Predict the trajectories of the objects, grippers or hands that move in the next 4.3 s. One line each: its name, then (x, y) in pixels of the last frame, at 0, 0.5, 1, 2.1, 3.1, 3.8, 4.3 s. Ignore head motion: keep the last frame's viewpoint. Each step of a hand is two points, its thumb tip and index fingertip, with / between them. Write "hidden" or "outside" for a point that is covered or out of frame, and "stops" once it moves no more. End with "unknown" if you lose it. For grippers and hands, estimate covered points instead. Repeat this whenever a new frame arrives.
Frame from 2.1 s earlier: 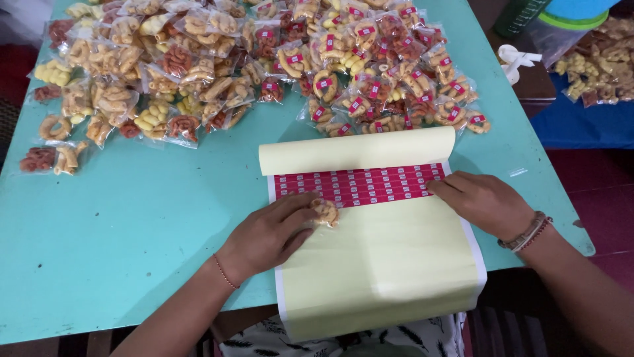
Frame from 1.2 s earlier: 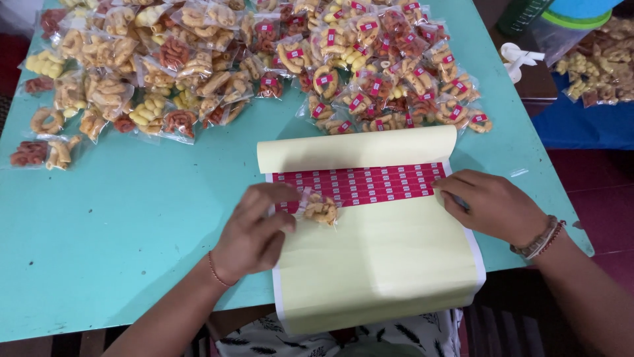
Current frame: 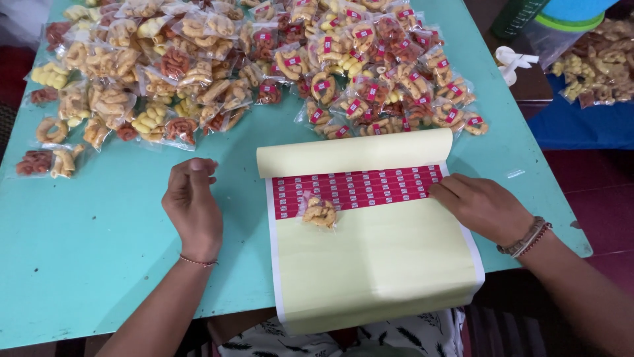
yellow backing sheet with red stickers: (369, 229) (369, 229) (369, 229) (387, 241) stops
clear packet of golden snacks: (319, 212) (319, 212) (319, 212) (353, 247) stops
left hand: (195, 164)/(214, 168) (223, 175)/(223, 169) (301, 229)/(301, 214) (359, 297)/(353, 255) (363, 303)/(358, 257) stops
right hand: (441, 206)/(434, 194) (438, 206)/(435, 193) (449, 209)/(436, 192) (422, 204)/(434, 181) (427, 199)/(433, 185) (437, 193)/(440, 181) (429, 197)/(434, 192)

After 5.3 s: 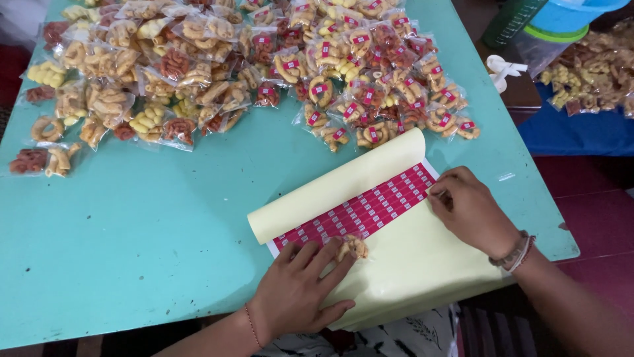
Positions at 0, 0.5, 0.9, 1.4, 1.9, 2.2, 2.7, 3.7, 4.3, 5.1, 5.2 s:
yellow backing sheet with red stickers: (383, 244) (383, 241) (383, 242) (360, 238) (360, 238) (359, 238) (359, 237) (385, 259) stops
clear packet of golden snacks: (353, 248) (352, 247) (352, 245) (324, 212) (325, 211) (324, 211) (325, 211) (357, 251) (363, 240) (366, 247) (366, 246)
small red sticker: hidden hidden hidden hidden hidden (417, 208) (421, 200) (369, 254) (372, 243) (368, 247) (367, 247)
left hand: (355, 302)/(351, 257) (354, 301)/(350, 256) (354, 299)/(350, 255) (309, 251)/(324, 215) (309, 250)/(323, 215) (308, 250)/(323, 215) (309, 250)/(324, 216) (333, 289)/(348, 259) (342, 293)/(364, 256) (339, 299)/(365, 261) (339, 299)/(365, 260)
right hand: (427, 202)/(432, 195) (419, 202)/(432, 199) (429, 191)/(432, 196) (433, 216)/(422, 208) (436, 222)/(427, 212) (426, 216)/(427, 212) (431, 211)/(437, 212) (379, 256)/(384, 255) (381, 249)/(386, 245) (383, 252)/(379, 244) (382, 253)/(378, 243)

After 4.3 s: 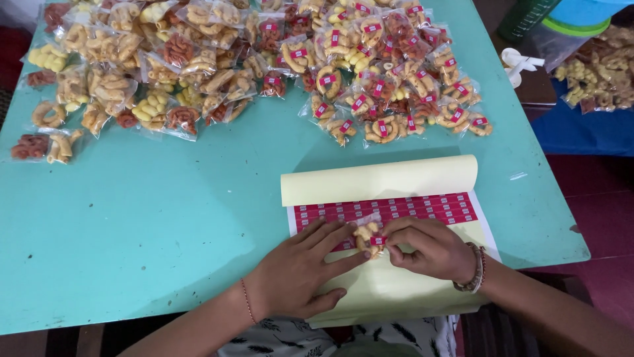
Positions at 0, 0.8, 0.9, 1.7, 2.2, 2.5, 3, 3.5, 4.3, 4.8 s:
right hand: (387, 247)/(392, 244) (389, 250)/(385, 242) (388, 251)/(384, 241) (386, 252)/(383, 242) (389, 254)/(381, 241) (387, 251)/(381, 240) (386, 271)/(386, 252) (386, 270)/(393, 252) (387, 263)/(380, 242) (385, 262)/(369, 242)

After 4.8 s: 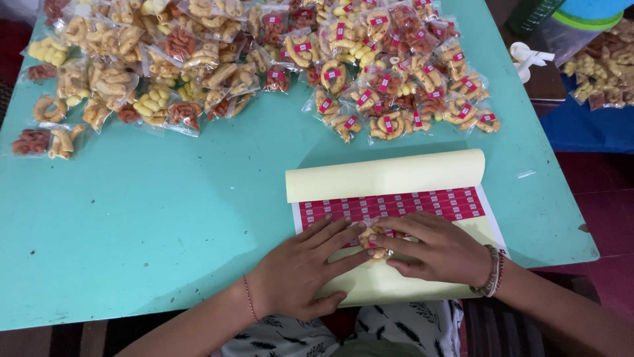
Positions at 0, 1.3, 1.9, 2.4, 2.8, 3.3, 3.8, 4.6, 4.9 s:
clear packet of golden snacks: (375, 241) (378, 239) (375, 240) (376, 240) (376, 239) (379, 239) (380, 240) (418, 201) (421, 50)
small red sticker: (374, 242) hidden hidden hidden hidden (375, 238) (380, 240) (421, 198) (422, 46)
left hand: (347, 295)/(370, 252) (345, 296)/(361, 253) (343, 296)/(360, 255) (343, 295)/(360, 254) (343, 296)/(361, 254) (345, 294)/(363, 254) (344, 294)/(361, 255) (343, 279)/(346, 251) (325, 250)/(329, 223)
right hand: (389, 261)/(373, 240) (388, 263)/(369, 237) (386, 260)/(376, 241) (388, 257)/(369, 240) (387, 256)/(366, 239) (388, 258)/(379, 237) (391, 262)/(388, 232) (427, 221)/(432, 202) (429, 71)/(434, 57)

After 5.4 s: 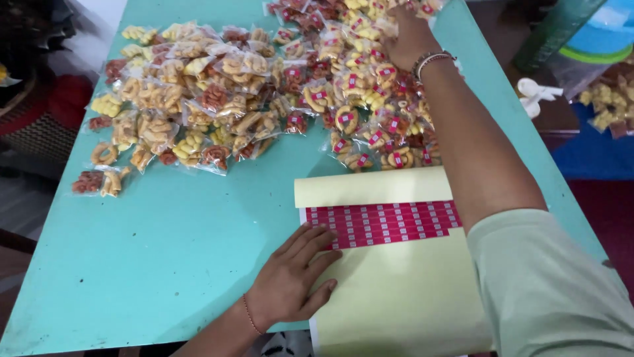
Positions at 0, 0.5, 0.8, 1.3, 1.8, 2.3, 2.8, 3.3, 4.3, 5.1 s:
yellow backing sheet with red stickers: (396, 257) (396, 257) (396, 257) (390, 259) (386, 255) stops
clear packet of red snacks: (215, 158) (215, 158) (213, 161) (286, 192) (395, 223) (370, 210) (362, 205) stops
left hand: (335, 281)/(340, 254) (228, 176)/(213, 152) (224, 166)/(216, 164) (294, 195)/(292, 186) (393, 229)/(394, 223) (370, 215)/(375, 203) (355, 216)/(365, 203) stops
right hand: (384, 36)/(387, 11) (428, 139)/(421, 124) (413, 263)/(400, 235) (431, 234)/(415, 213) (445, 241)/(445, 233) (448, 235)/(434, 223) (449, 233)/(432, 224) (448, 231)/(432, 224) (454, 231)/(433, 224) (445, 229)/(431, 222)

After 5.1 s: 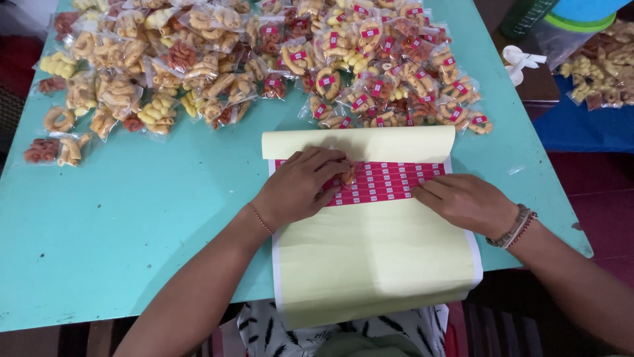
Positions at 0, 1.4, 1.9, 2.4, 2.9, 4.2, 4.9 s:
yellow backing sheet with red stickers: (369, 221) (369, 221) (369, 225) (371, 232) (357, 229) stops
clear packet of red snacks: (347, 174) (347, 174) (343, 182) (356, 199) (344, 175) (344, 175) hidden
left hand: (337, 188)/(348, 169) (336, 188)/(347, 169) (334, 207)/(345, 177) (353, 230)/(354, 197) (386, 233)/(392, 215) (394, 219)/(403, 212) (360, 189)/(369, 180)
right hand: (428, 198)/(415, 191) (424, 197)/(415, 192) (425, 209)/(429, 195) (420, 213)/(422, 195) (419, 227)/(421, 206) (416, 234)/(423, 208) (411, 209)/(402, 207)

